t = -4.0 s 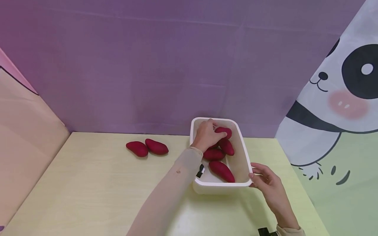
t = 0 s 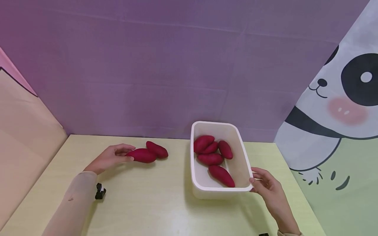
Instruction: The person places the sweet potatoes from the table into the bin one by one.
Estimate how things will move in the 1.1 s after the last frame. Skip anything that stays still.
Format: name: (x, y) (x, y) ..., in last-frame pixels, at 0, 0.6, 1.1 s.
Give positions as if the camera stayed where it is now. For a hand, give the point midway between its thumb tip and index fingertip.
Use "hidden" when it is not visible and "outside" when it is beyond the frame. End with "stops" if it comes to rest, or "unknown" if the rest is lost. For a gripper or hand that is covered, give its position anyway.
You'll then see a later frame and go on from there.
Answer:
red sweet potato: (142, 155) (157, 141) (174, 129)
left hand: (131, 153) (144, 141) (163, 130)

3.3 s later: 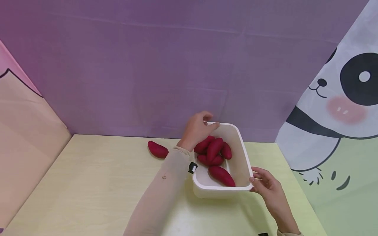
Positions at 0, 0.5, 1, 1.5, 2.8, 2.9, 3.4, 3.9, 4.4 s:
red sweet potato: (158, 150) (158, 150) (158, 150) (158, 150) (162, 158) (162, 158) (164, 143) (182, 129) (212, 122)
left hand: (210, 120) (179, 129) (152, 136) (147, 141) (149, 153) (149, 153) (151, 141) (167, 129) (200, 121)

